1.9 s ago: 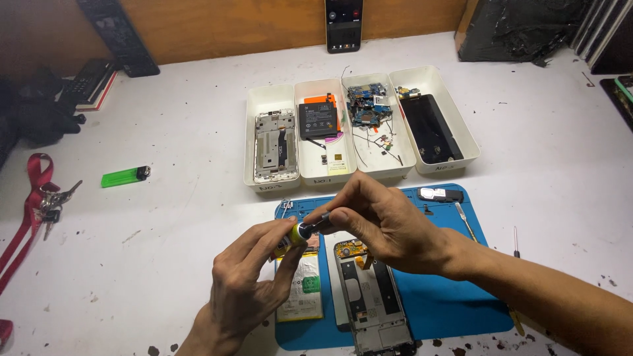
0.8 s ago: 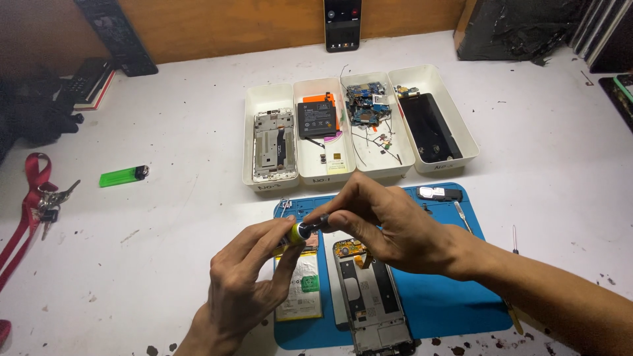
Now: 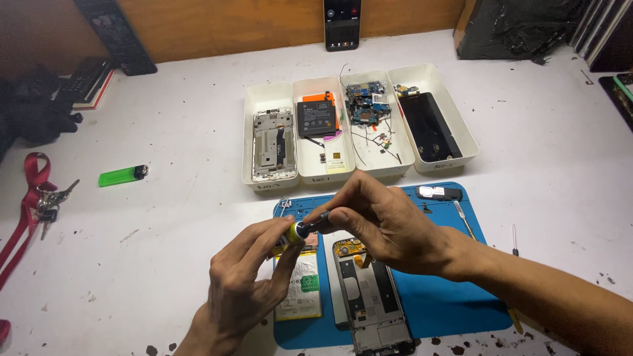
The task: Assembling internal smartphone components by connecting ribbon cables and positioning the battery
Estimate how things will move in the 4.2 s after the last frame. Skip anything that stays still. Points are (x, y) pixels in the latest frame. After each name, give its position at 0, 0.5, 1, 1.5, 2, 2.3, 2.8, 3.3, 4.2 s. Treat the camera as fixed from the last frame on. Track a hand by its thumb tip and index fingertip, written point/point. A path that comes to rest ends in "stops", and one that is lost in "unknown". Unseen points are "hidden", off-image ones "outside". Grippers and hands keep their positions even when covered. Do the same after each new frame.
yellow glue tube: (291, 236) (290, 237) (291, 236) (299, 237) (309, 236) (303, 233) (264, 216) (260, 221) (249, 222)
black glue cap: (318, 222) (318, 223) (318, 223) (316, 231) (316, 229) (316, 228) (280, 208) (276, 215) (279, 214)
left hand: (299, 246)/(292, 221) (299, 245)/(292, 221) (298, 244)/(292, 222) (302, 245)/(298, 223) (308, 242)/(306, 224) (302, 242)/(299, 219) (262, 232)/(261, 203) (260, 238)/(261, 197) (376, 307)/(376, 279)
right hand: (333, 217)/(331, 212) (332, 219)/(328, 211) (332, 222)/(332, 212) (325, 241)/(316, 229) (323, 235)/(351, 241) (327, 235)/(325, 224) (372, 180)/(366, 180) (381, 243)/(366, 217) (390, 277)/(380, 250)

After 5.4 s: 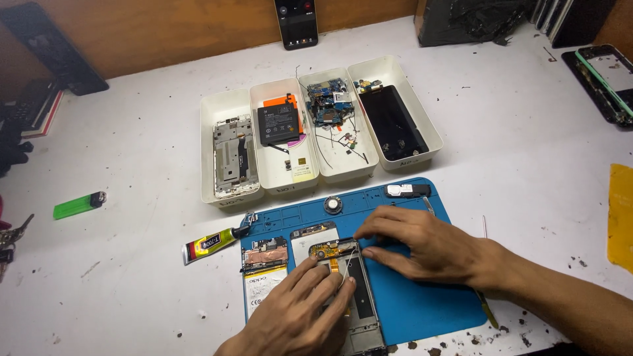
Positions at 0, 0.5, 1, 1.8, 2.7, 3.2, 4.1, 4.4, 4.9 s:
small black screwdriver: (486, 230) (486, 230) (486, 230) hidden (470, 228) (355, 225) (351, 235) stops
left hand: (341, 305)/(353, 283) (349, 310)/(347, 268) (342, 294)/(347, 283) (346, 316)/(349, 285) (344, 313)/(348, 286) (349, 316)/(345, 283) (345, 308)/(341, 286) stops
right hand: (368, 255)/(353, 237) (359, 274)/(348, 268) (359, 278)/(343, 269) (400, 259)/(377, 237) (479, 240)/(458, 224) (362, 226)/(357, 218) (357, 240)/(351, 232) (357, 244)/(350, 234) (355, 245)/(349, 234)

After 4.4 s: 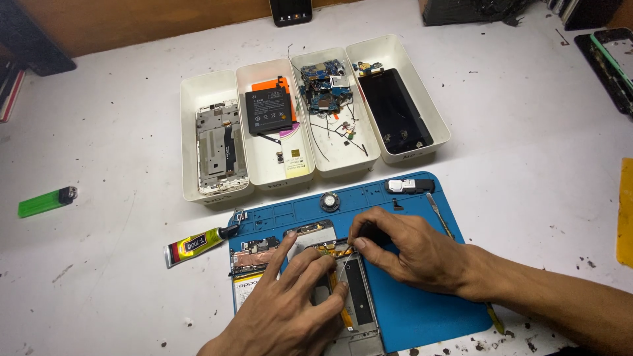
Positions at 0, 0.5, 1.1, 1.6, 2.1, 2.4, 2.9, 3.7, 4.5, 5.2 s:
left hand: (343, 312)/(342, 290) (343, 315)/(344, 292) (341, 310)/(340, 291) (342, 314)/(341, 292) (344, 317)/(343, 291) (344, 314)/(343, 291) (346, 313)/(342, 289) (341, 309)/(336, 288) (321, 259)/(328, 241) (337, 283)/(345, 252)
right hand: (357, 247)/(350, 235) (356, 248)/(349, 236) (363, 245)/(356, 233) (367, 247)/(360, 235) (371, 247)/(362, 235) (371, 248)/(362, 235) (369, 251)/(360, 239) (373, 253)/(359, 241) (371, 244)/(358, 235) (374, 249)/(361, 237)

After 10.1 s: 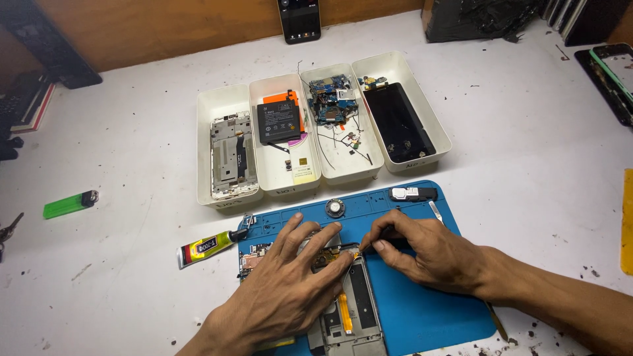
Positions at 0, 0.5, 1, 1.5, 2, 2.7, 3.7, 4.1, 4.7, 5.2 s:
left hand: (344, 289)/(353, 254) (343, 290)/(352, 255) (343, 288)/(351, 255) (344, 289)/(344, 259) (342, 284)/(344, 257) (344, 285)/(344, 258) (343, 286)/(343, 259) (342, 284)/(339, 258) (343, 286)/(336, 256) (341, 283)/(341, 257)

